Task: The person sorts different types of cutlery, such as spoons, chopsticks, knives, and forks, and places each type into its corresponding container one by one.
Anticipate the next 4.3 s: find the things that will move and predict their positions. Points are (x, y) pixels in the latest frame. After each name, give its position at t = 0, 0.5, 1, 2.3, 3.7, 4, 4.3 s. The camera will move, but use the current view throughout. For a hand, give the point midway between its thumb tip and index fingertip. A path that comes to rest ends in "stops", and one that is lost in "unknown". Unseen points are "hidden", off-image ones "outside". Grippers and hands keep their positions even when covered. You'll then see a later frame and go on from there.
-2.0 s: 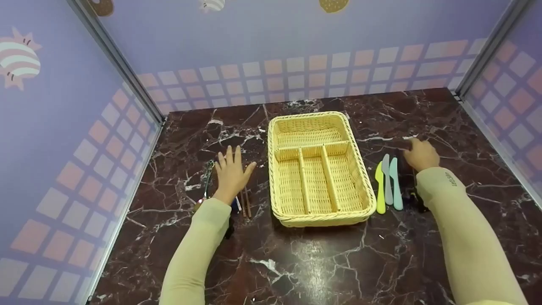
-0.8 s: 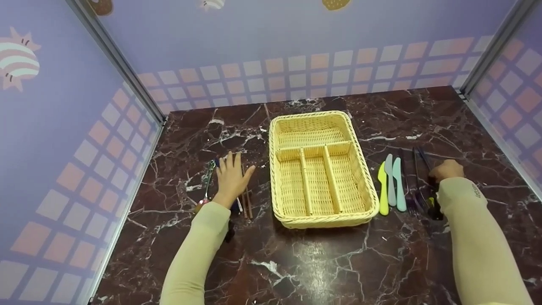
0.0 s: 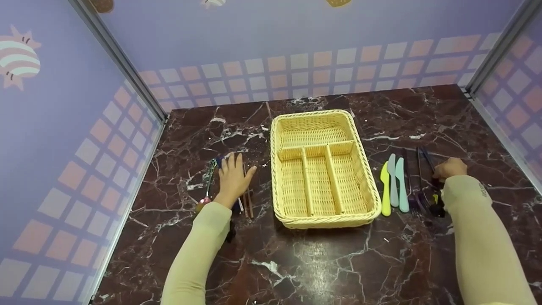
dark blue metal fork: (433, 173) (433, 171) (434, 169) (317, 136) (313, 135) (314, 142) hidden
left hand: (245, 157) (244, 158) (243, 158) (303, 135) (295, 128) (295, 135) unknown

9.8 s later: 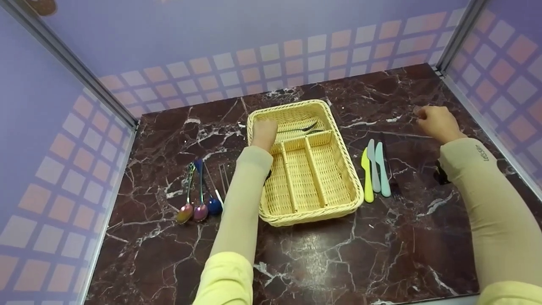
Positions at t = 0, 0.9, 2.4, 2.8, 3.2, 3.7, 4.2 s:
green metal fork: (290, 131) (293, 138) (299, 139) stops
purple metal fork: (389, 165) (389, 165) (389, 156) (368, 126) (331, 133) (320, 133) (299, 122)
left hand: (270, 124) (269, 125) (270, 142) (286, 129) (302, 132) (297, 138) (266, 130)
right hand: (413, 114) (398, 117) (384, 157) (371, 129) (346, 130) (334, 128) (381, 99)

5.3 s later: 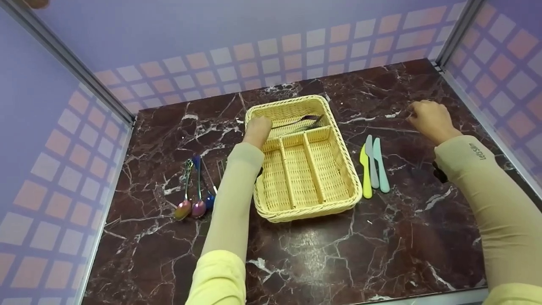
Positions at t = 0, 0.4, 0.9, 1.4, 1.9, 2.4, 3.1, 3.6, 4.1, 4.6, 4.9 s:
teal plastic knife: (380, 164) (380, 164) (380, 164) (380, 164) (381, 166) (380, 161) (356, 133) (307, 139) (286, 152) (279, 147) (271, 167)
left hand: (263, 124) (265, 126) (258, 124) (256, 128) (254, 142) (252, 143) (270, 139) (297, 137) (293, 145) (283, 139) (268, 147)
right hand: (405, 112) (405, 111) (403, 112) (393, 144) (382, 184) (384, 185) (371, 153) (333, 145) (313, 146) (325, 132) (339, 129)

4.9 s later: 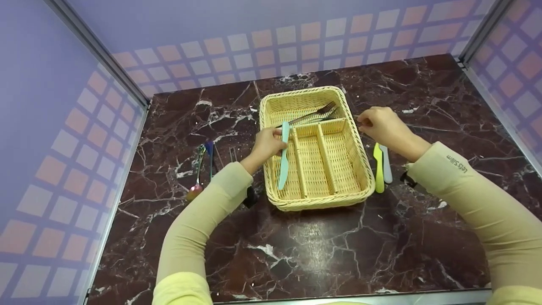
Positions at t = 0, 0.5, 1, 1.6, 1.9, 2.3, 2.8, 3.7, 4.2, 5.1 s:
teal plastic knife: (285, 156) (290, 169) (294, 173) stops
gray plastic knife: (386, 162) (386, 162) (386, 162) (385, 157) (388, 158) (389, 156) (392, 137) (330, 115) (315, 131) (290, 144)
left hand: (282, 136) (288, 152) (288, 143) (280, 139) (280, 140) (280, 139) (277, 139) (300, 123) (310, 128) (291, 134)
right hand: (356, 121) (357, 121) (369, 121) (388, 169) (387, 174) (388, 176) (392, 159) (356, 115) (331, 122) (353, 110)

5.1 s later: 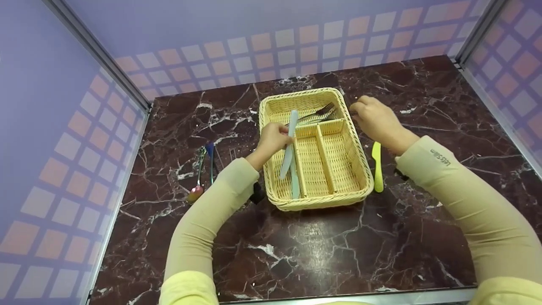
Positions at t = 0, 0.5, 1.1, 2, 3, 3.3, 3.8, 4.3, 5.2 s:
gray plastic knife: (290, 144) (286, 169) (284, 176) stops
yellow plastic knife: (378, 166) (378, 166) (378, 166) (379, 164) (380, 158) (381, 145) (369, 113) (327, 124) (314, 141)
left hand: (290, 134) (280, 157) (280, 155) (290, 157) (290, 161) (290, 161) (292, 153) (310, 133) (305, 138)
right hand: (351, 110) (365, 111) (369, 112) (380, 179) (382, 175) (383, 164) (382, 132) (350, 123) (322, 132)

